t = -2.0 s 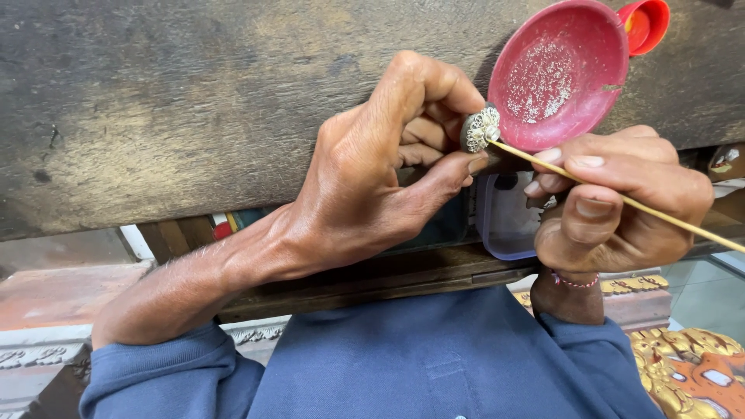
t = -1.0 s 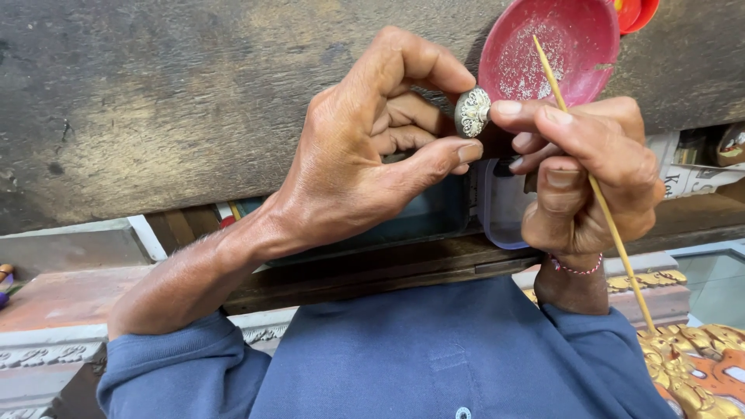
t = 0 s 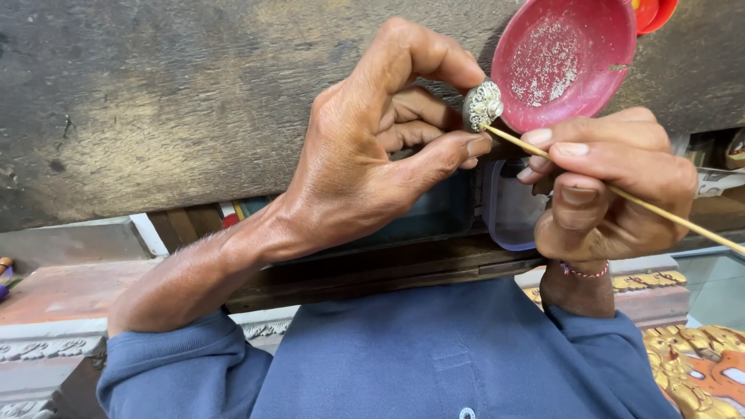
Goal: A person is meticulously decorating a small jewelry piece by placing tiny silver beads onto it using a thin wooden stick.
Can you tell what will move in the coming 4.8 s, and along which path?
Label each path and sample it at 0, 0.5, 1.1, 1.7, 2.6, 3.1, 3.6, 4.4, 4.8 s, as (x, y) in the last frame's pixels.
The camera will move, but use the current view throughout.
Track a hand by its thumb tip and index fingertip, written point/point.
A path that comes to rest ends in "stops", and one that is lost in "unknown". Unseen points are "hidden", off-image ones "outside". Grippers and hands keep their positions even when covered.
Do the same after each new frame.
small dark jewelry piece with silver filigree: (482, 106) (481, 106) (483, 109) (485, 108) (475, 114) (475, 120) (477, 125) stops
thin wooden stick: (617, 191) (615, 188) (619, 189) (620, 188) (644, 180) (632, 175) stops
left hand: (490, 144)/(468, 88) (490, 145)/(469, 86) (485, 143)/(475, 88) (488, 142)/(476, 87) (473, 155)/(479, 86) (481, 151)/(492, 98) (483, 155)/(485, 104) stops
right hand: (581, 179)/(578, 153) (581, 177)/(579, 151) (583, 174)/(577, 151) (585, 170)/(575, 148) (618, 171)/(608, 145) (610, 166)/(607, 146) (599, 160)/(597, 151) (599, 164)/(596, 148) (601, 160)/(594, 146)

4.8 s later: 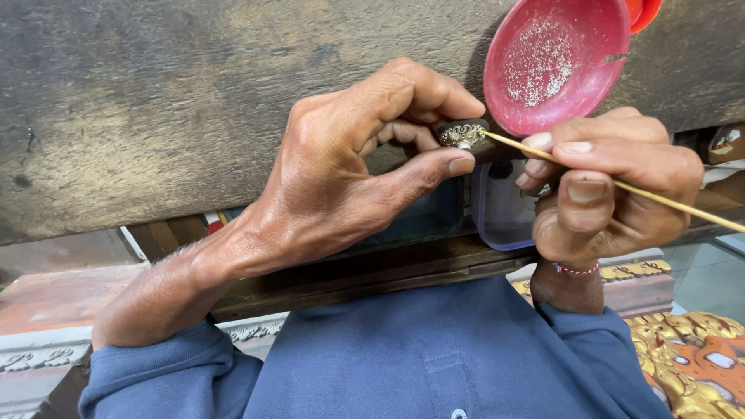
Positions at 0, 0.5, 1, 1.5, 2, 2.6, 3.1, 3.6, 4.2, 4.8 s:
small dark jewelry piece with silver filigree: (463, 134) (463, 133) (461, 132) (461, 120) (459, 122) (458, 123) (452, 128) (470, 123) stops
thin wooden stick: (617, 184) (616, 184) (613, 183) (613, 189) (610, 194) (610, 193) (742, 132) outside outside outside
left hand: (472, 162)/(474, 112) (472, 164)/(474, 114) (472, 163)/(472, 114) (468, 155)/(450, 107) (469, 156)/(455, 106) (468, 155)/(455, 110) (461, 154)/(450, 105) (466, 150)/(465, 99) stops
right hand: (587, 168)/(580, 152) (586, 168)/(576, 152) (590, 166)/(584, 155) (583, 175)/(581, 155) (574, 176)/(571, 158) (571, 174)/(569, 157) (728, 110)/(710, 84) outside/(743, 20) outside/(733, 14) outside/(740, 27)

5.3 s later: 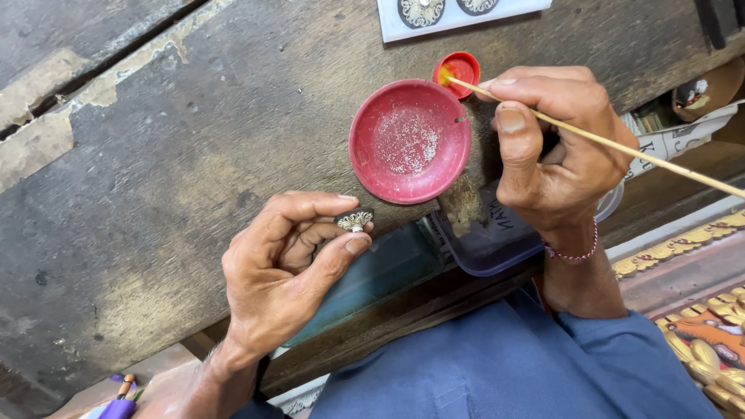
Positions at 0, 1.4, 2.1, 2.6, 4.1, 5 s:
small dark jewelry piece with silver filigree: (354, 220) (331, 218) (332, 226) (332, 224) (339, 225) (341, 224)
thin wooden stick: (598, 139) (473, 255) (469, 261) (461, 260) (504, 206) (519, 229)
left hand: (359, 245)/(343, 205) (345, 238)/(326, 204) (346, 246)/(327, 212) (345, 246)/(328, 210) (348, 244)/(332, 209) (349, 243)/(335, 208)
right hand: (514, 104)/(508, 89) (430, 244)/(426, 222) (424, 243)/(421, 228) (417, 243)/(419, 231) (474, 200)/(478, 169) (502, 224)/(481, 154)

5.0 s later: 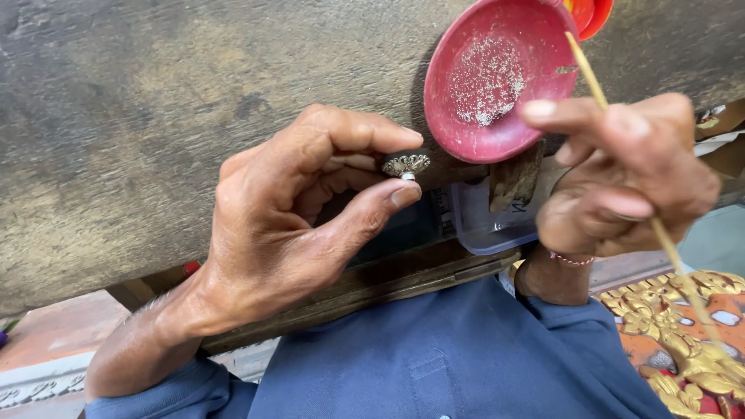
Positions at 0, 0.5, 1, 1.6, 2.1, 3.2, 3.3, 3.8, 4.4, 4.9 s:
thin wooden stick: (650, 213) (643, 141) (626, 142) (612, 141) (614, 138) (634, 215) (627, 207) (607, 153) (595, 158) (594, 156)
right hand: (637, 203)/(611, 111) (633, 127)/(604, 112) (607, 123)/(586, 121) (591, 121)/(576, 120) (591, 120)/(574, 119) (601, 122)/(540, 125) (622, 189)/(608, 109) (598, 149)/(585, 133) (590, 158)/(575, 139) (583, 151)/(572, 139)

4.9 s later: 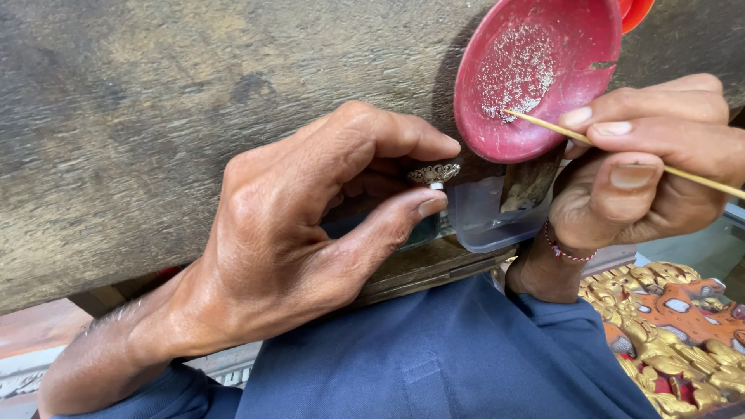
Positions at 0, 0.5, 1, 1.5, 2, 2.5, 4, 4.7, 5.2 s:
thin wooden stick: (646, 162) (641, 160) (638, 158) (640, 158) (643, 155) (641, 154) (643, 153) (650, 150) (653, 143)
right hand: (645, 157)/(612, 141) (634, 155)/(604, 137) (635, 151)/(601, 135) (636, 152)/(602, 136) (640, 145)/(606, 130) (638, 147)/(604, 132) (641, 141)/(601, 130) (652, 141)/(614, 127) (652, 129)/(610, 121)

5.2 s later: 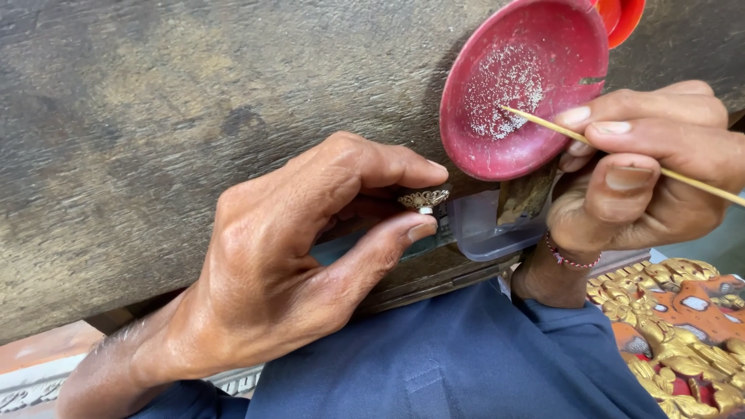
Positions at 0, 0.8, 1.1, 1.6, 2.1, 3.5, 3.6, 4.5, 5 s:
thin wooden stick: (643, 164) (650, 157) (650, 164) (644, 165) (641, 169) (642, 163) (644, 160) (633, 173) (628, 176)
right hand: (638, 154)/(601, 139) (657, 149)/(618, 136) (651, 159)/(607, 139) (641, 156)/(603, 139) (633, 159)/(610, 141) (634, 148)/(609, 137) (634, 146)/(609, 131) (628, 165)/(597, 146) (624, 171)/(593, 153)

